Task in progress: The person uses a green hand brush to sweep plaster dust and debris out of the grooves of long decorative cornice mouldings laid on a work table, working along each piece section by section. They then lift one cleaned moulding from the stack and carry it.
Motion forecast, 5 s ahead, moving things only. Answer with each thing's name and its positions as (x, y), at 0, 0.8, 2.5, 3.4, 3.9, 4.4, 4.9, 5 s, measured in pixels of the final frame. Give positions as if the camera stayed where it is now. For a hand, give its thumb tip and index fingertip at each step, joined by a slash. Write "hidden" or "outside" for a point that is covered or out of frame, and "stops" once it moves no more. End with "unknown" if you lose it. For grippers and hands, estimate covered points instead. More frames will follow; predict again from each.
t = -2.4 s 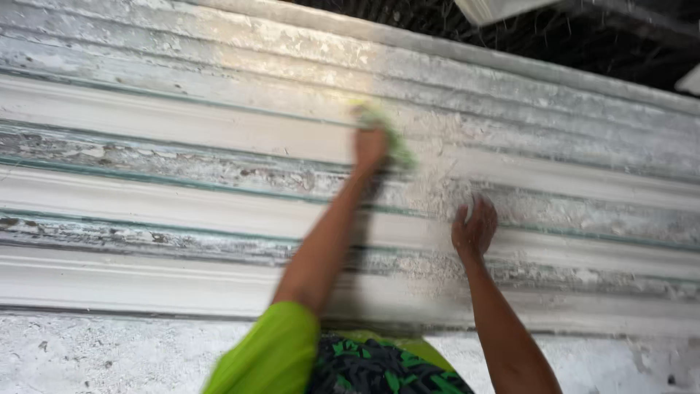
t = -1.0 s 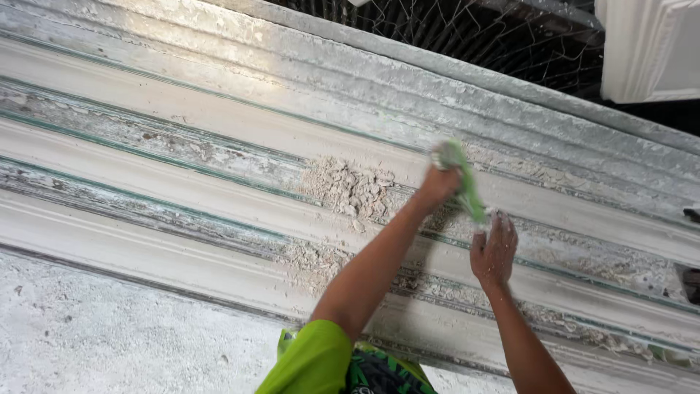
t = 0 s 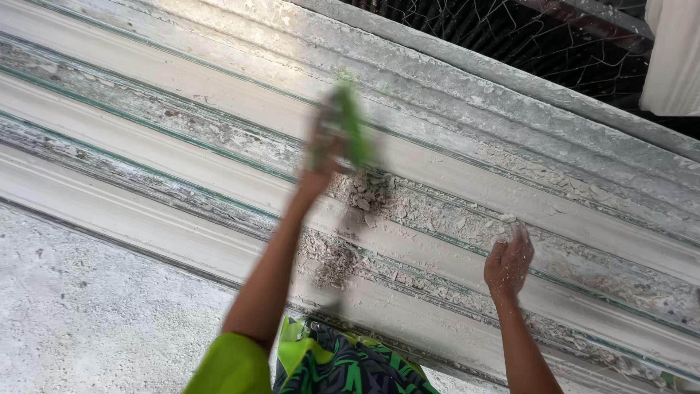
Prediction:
green hand brush: (346, 124) (241, 130) (361, 195) (253, 209) (248, 197) (350, 253) (391, 338) (395, 345)
left hand: (328, 143)/(333, 110) (257, 134)/(240, 112) (340, 197)/(340, 177) (255, 211)/(232, 185) (237, 200)/(237, 180) (331, 244)/(325, 214) (381, 340)/(381, 300) (383, 346)/(391, 306)
right hand: (501, 241)/(516, 225) (537, 257)/(547, 245) (481, 235)/(492, 226) (469, 323)/(472, 328) (477, 357)/(494, 350) (450, 353)/(446, 347) (428, 340)/(403, 327) (438, 345)/(413, 328)

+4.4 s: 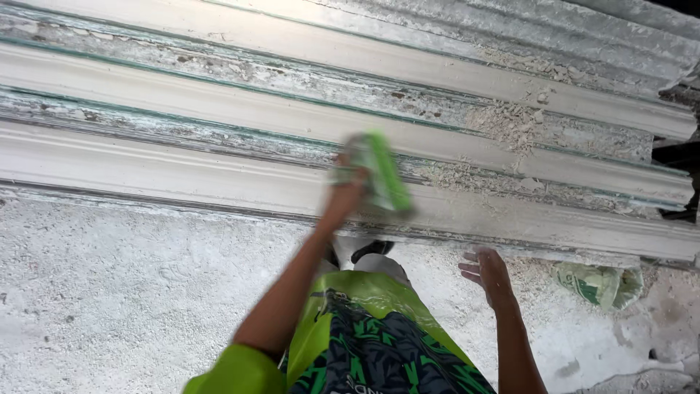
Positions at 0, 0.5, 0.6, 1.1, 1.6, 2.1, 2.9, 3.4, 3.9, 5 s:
green hand brush: (380, 175) (435, 239) (439, 247) (259, 225) (353, 231) (521, 280) (467, 207) (513, 236) (456, 196) (354, 136)
left hand: (362, 169)/(346, 147) (427, 244)/(417, 210) (429, 251)/(424, 217) (258, 241)/(233, 227) (347, 246)/(326, 218) (508, 281)/(504, 249) (451, 217)/(435, 186) (494, 225)/(490, 205) (453, 195)/(429, 171) (359, 148)/(336, 132)
right hand: (479, 251)/(471, 252) (456, 248)/(429, 249) (467, 247)/(440, 243) (466, 267)/(448, 264) (494, 262)/(483, 258) (546, 257)/(524, 254) (535, 251)/(521, 253) (527, 209)/(528, 198) (531, 198)/(523, 199) (547, 198)/(555, 184)

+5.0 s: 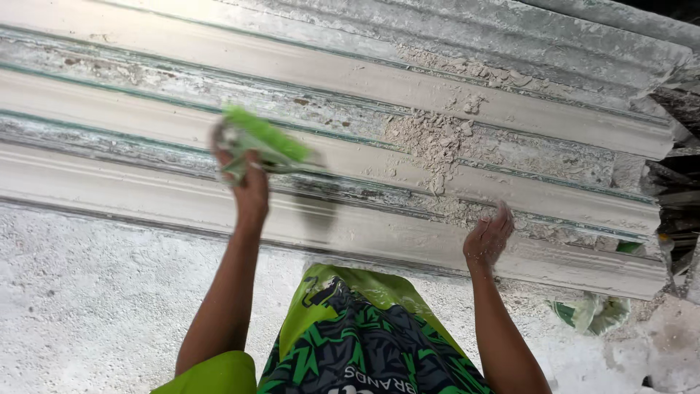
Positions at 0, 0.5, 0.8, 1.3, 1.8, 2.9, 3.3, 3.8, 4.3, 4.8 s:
green hand brush: (262, 142) (416, 162) (372, 149) (290, 97) (465, 145) (472, 183) (402, 143) (514, 219) (490, 237) (317, 215)
left hand: (263, 156)/(247, 137) (394, 167)/(389, 136) (366, 136)/(356, 121) (294, 104)/(274, 84) (446, 146)/(443, 119) (454, 166)/(446, 150) (392, 158)/(376, 127) (489, 223)/(487, 194) (475, 229)/(465, 206) (300, 220)/(279, 197)
right hand: (487, 216)/(501, 201) (489, 220)/(505, 209) (483, 223)/(497, 210) (482, 225)/(497, 212) (498, 224)/(515, 216) (549, 181)/(556, 160) (553, 182)/(558, 164) (560, 179)/(562, 165) (556, 241)/(571, 232) (563, 295)/(554, 309)

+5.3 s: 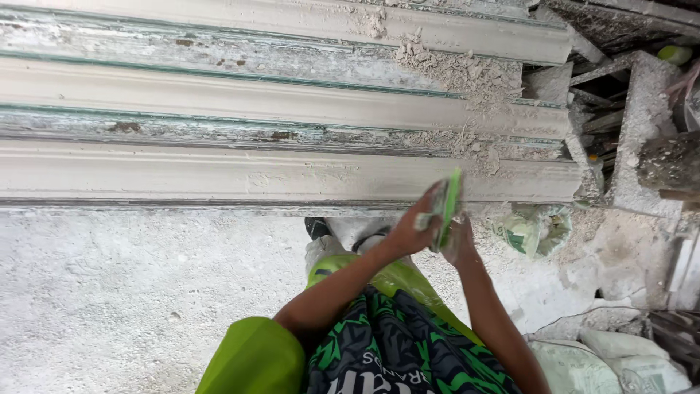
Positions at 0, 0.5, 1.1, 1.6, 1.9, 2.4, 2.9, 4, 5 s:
green hand brush: (446, 211) (264, 208) (364, 226) (469, 198) (434, 186) (413, 149) (530, 176) (447, 150) (503, 166)
left hand: (433, 221)/(436, 188) (268, 218)/(242, 212) (376, 228)/(347, 213) (454, 207)/(438, 182) (442, 184)/(409, 167) (399, 154)/(379, 132) (516, 166)/(512, 149) (452, 155)/(425, 135) (488, 169)/(472, 143)
right hand: (461, 215)/(443, 217) (483, 235)/(463, 231) (529, 214)/(506, 209) (551, 203)/(540, 202) (557, 191)/(539, 186) (567, 173)/(570, 165) (557, 144)/(558, 141) (548, 155)/(555, 149) (552, 152)/(549, 140)

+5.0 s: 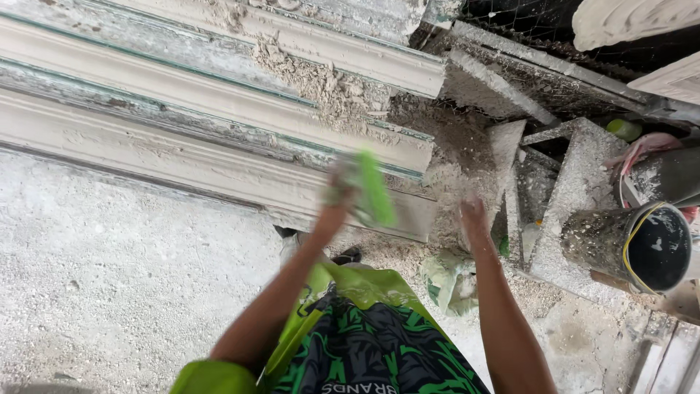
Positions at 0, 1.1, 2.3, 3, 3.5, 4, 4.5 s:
green hand brush: (367, 190) (389, 210) (383, 140) (323, 104) (128, 14) (242, 20) (324, 68)
left hand: (348, 190)/(339, 160) (369, 187)/(367, 174) (385, 133)/(381, 117) (310, 94)/(310, 79) (141, 25)/(118, 0) (215, 31)/(216, 7) (300, 54)/(301, 30)
right hand: (457, 197)/(463, 187) (447, 193)/(442, 187) (450, 153)/(450, 155) (440, 151)/(446, 152) (445, 145)/(453, 148) (451, 149)/(461, 151) (446, 148)/(461, 149)

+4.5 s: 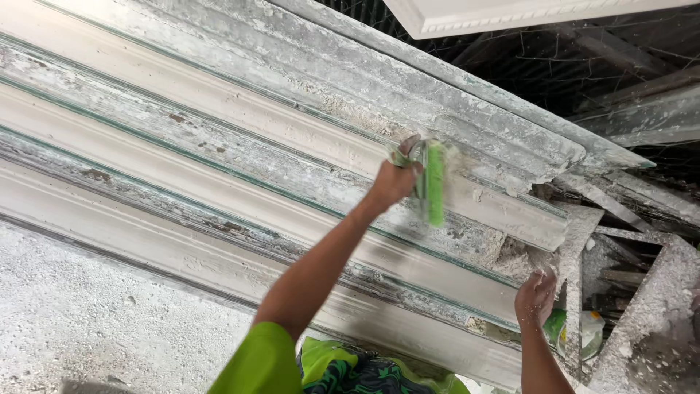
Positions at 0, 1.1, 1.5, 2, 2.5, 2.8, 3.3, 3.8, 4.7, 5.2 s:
green hand brush: (429, 181) (482, 185) (358, 126) (530, 210) (445, 176) (451, 161) (542, 229) (314, 165) (520, 295) (412, 241)
left hand: (406, 162)/(411, 137) (486, 182)/(472, 153) (342, 129)/(321, 112) (514, 203)/(513, 165) (447, 167)/(418, 142) (435, 156)/(425, 128) (550, 223)/(532, 194) (309, 160)/(281, 144) (519, 276)/(514, 262) (413, 235)/(393, 215)
right hand: (538, 271)/(551, 268) (532, 273)/(542, 269) (550, 254)/(543, 252) (551, 236)/(546, 232) (549, 253)/(549, 242) (571, 267)/(572, 262) (525, 278)/(530, 272) (527, 272)/(523, 261) (542, 275)/(532, 268) (551, 309)/(535, 301)

